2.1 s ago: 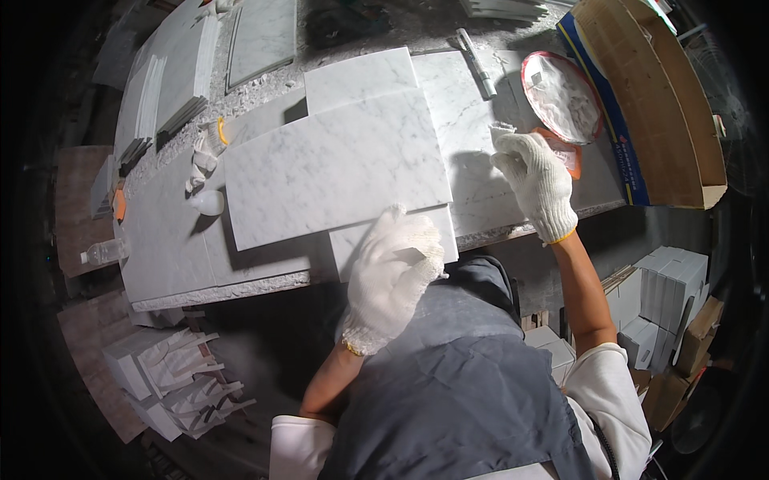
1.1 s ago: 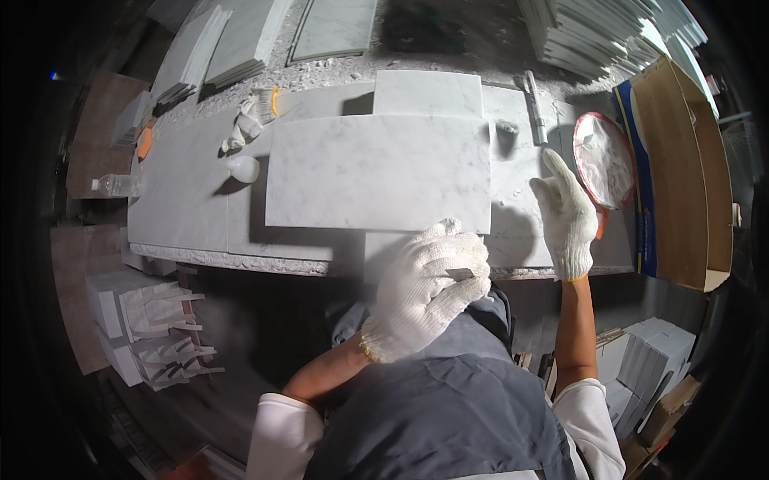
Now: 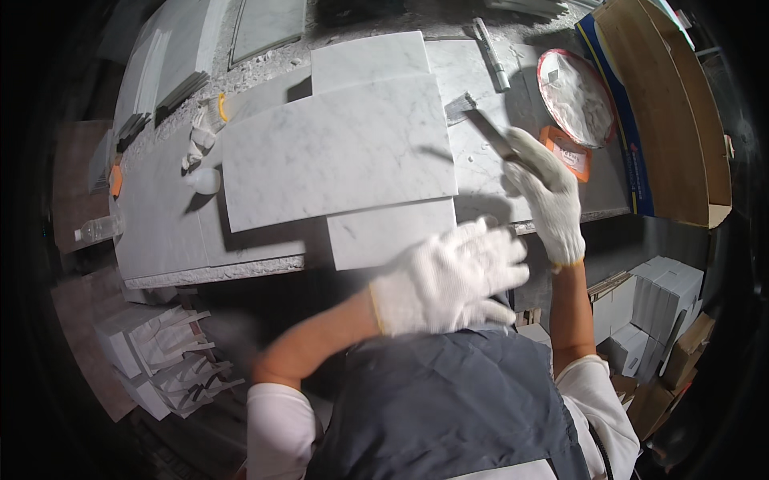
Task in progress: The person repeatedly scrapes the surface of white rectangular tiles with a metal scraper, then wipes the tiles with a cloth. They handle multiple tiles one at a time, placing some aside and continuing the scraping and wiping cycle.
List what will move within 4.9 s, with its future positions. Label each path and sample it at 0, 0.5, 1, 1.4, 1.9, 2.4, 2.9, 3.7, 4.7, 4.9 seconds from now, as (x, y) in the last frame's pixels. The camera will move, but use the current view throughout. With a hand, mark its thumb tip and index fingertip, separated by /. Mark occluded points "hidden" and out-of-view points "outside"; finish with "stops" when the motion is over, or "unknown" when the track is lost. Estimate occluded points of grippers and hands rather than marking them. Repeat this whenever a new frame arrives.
white marble tile: (339, 151) (339, 151) (340, 152) (353, 183) (370, 200) (349, 190) (250, 233) (197, 275) (174, 219) (177, 219)
metal scraper blade: (490, 133) (423, 129) (504, 186) (520, 171) (499, 182) (505, 124) (264, 166) (401, 238) (473, 200) (487, 184)
left hand: (501, 302)/(511, 249) (363, 255)/(358, 233) (221, 217)/(209, 212) (261, 254)/(269, 249) (255, 271)/(277, 246) (316, 317)/(314, 296) (267, 357)/(273, 309) (214, 332)/(212, 312) (183, 276)/(194, 290) (174, 284)/(185, 287)
right hand: (506, 168)/(509, 136) (460, 141)/(444, 117) (514, 212)/(506, 190) (512, 196)/(503, 188) (494, 202)/(480, 193) (472, 167)/(461, 149) (262, 187)/(253, 172) (404, 238)/(403, 228) (481, 219)/(476, 214) (478, 210)/(477, 204)

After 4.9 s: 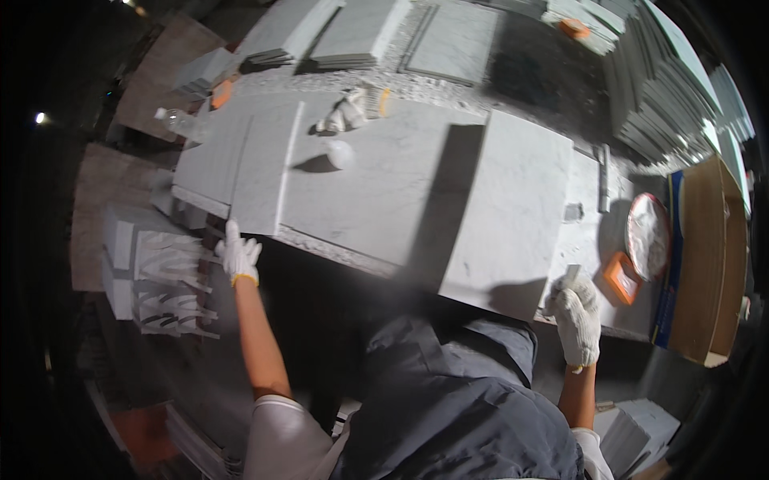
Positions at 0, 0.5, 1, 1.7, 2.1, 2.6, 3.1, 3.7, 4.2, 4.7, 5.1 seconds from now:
white marble tile: (264, 166) (256, 161) (265, 162) (266, 164) (264, 163) (252, 153) (315, 36) (355, 24) (385, 29) stops
metal scraper blade: (571, 277) (558, 262) (487, 250) (472, 253) (462, 257) (472, 258) (456, 268) (456, 268) (467, 272) (596, 293) (608, 274)
left hand: (231, 219)/(237, 229) (212, 199)/(225, 198) (230, 206)/(237, 197) (232, 209)/(238, 199) (230, 209)/(238, 199) (204, 184)/(212, 176) (260, 52)/(266, 51) (311, 38)/(322, 56) (443, 126)/(442, 104) (548, 147)/(548, 108) (505, 237)/(504, 204)
right hand: (558, 294)/(555, 289) (557, 274)/(551, 271) (499, 267)/(495, 257) (486, 264)/(485, 260) (477, 266)/(479, 258) (479, 269)/(481, 262) (469, 272)/(476, 262) (467, 272)/(475, 263) (491, 278)/(494, 266) (586, 311)/(587, 300) (591, 297)/(593, 287)

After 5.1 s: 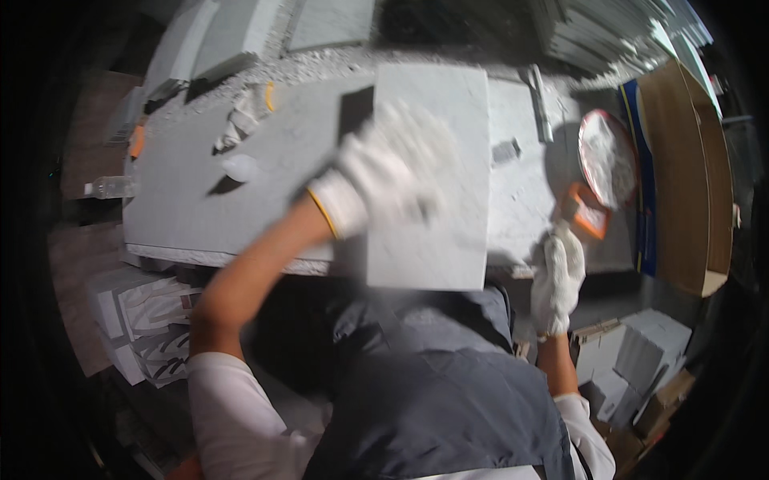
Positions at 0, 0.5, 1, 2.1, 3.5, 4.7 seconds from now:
white marble tile: (433, 198) (433, 198) (433, 198) (433, 198) (414, 178) (198, 38)
metal scraper blade: (567, 211) (563, 216) (545, 202) (541, 197) (433, 255) (419, 205)
left hand: (431, 200)/(424, 162) (368, 237)/(356, 195) (450, 327)/(453, 292) (350, 279)/(365, 277) (370, 213)/(360, 215) (170, 66)/(177, 69)
right hand: (553, 241)/(553, 228) (548, 241)/(547, 228) (532, 230)/(529, 219) (531, 233)/(528, 213) (456, 268)/(457, 257) (436, 214)/(439, 204)

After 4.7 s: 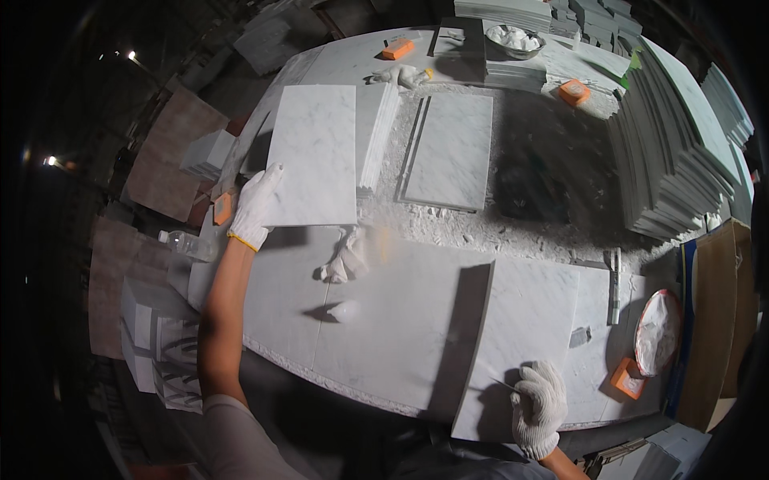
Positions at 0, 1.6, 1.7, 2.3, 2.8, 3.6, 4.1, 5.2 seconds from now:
white marble tile: (315, 154) (415, 248) (415, 248) (421, 229) (445, 227) (603, 77) (607, 70) (682, 92)
metal scraper blade: (505, 384) (502, 375) (502, 375) (511, 375) (512, 372) (580, 364) stops
left hand: (278, 167)/(285, 171) (345, 257)/(350, 269) (346, 257)/(350, 270) (359, 248)/(371, 250) (377, 254)/(387, 253) (582, 52)/(580, 60) (591, 43)/(589, 45) (669, 95)/(674, 83)
right hand: (516, 392)/(521, 386) (508, 390)/(519, 380) (509, 390)/(519, 380) (517, 388)/(524, 380) (521, 388)/(529, 378) (582, 379)/(591, 374) stops

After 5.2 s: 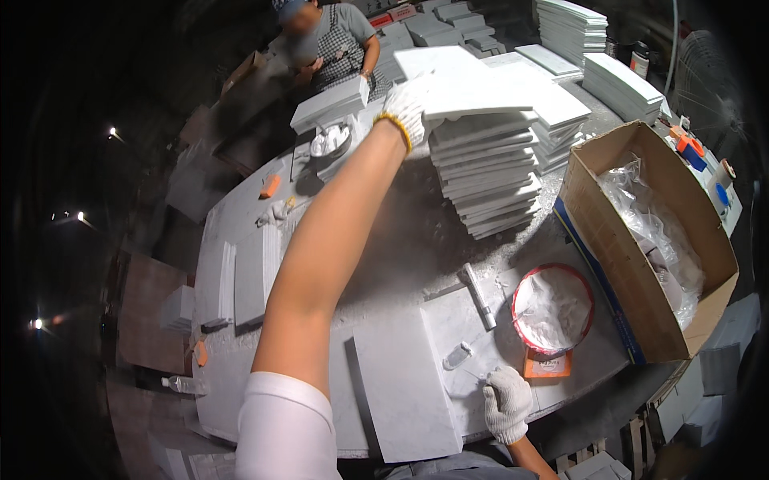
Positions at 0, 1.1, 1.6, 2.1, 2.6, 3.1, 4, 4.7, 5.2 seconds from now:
metal scraper blade: (478, 377) (498, 367) (571, 333) (555, 321) (550, 322) (435, 347) (432, 340) (418, 345) (394, 346)
small translucent squeeze bottle: hidden (287, 395) (287, 395) (287, 395) (287, 395) (287, 395) (287, 395) (290, 397) (345, 411)
left hand: (436, 105)/(442, 86) (469, 447)/(479, 410) (390, 440)/(381, 424) (410, 437)/(402, 421) (407, 436)/(402, 422) (407, 434)/(404, 422) (349, 428)/(332, 428) (300, 390)/(295, 392) (360, 405)/(346, 399)
right hand: (488, 387)/(490, 381) (503, 383)/(503, 369) (578, 359)/(589, 336) (565, 332)/(569, 317) (560, 333)/(560, 319) (451, 357)/(452, 341) (450, 362)/(440, 345) (428, 363)/(428, 340) (407, 358)/(400, 342)

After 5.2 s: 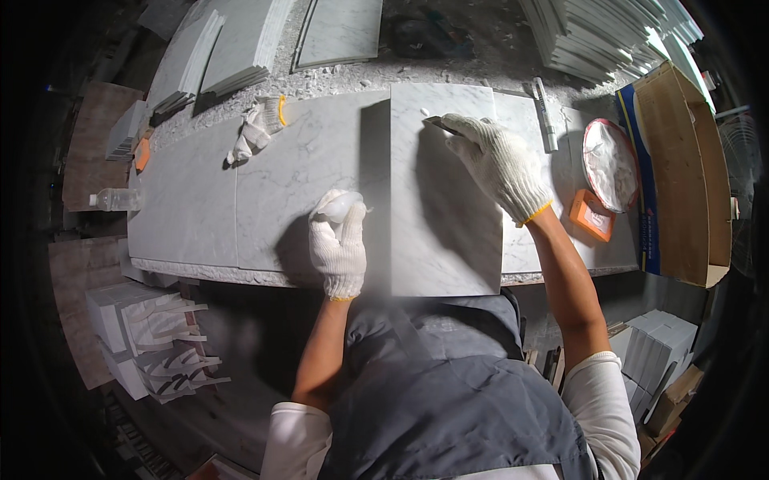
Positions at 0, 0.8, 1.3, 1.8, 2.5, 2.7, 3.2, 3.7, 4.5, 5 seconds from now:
metal scraper blade: (442, 125) (444, 128) (441, 128) (445, 173) (444, 172) (442, 171) (441, 170) (442, 171) (599, 179) (593, 179)
small translucent squeeze bottle: (342, 206) (342, 206) (343, 204) (374, 127) (383, 122) (385, 121) (387, 121) (388, 121) (323, 186) (332, 188)
left hand: (358, 206)/(339, 194) (359, 205)/(343, 196) (359, 203)/(340, 190) (371, 139)/(359, 108) (371, 126)/(371, 101) (373, 124)/(371, 103) (370, 119)/(371, 107) (375, 118)/(369, 113) (331, 188)/(305, 179) (338, 189)/(312, 178)
right hand: (455, 145)/(449, 123) (462, 153)/(457, 131) (454, 153)/(445, 130) (460, 211)/(453, 177) (457, 211)/(455, 178) (456, 210)/(454, 176) (456, 210)/(454, 175) (460, 210)/(456, 175) (604, 194)/(603, 182) (597, 189)/(597, 176)

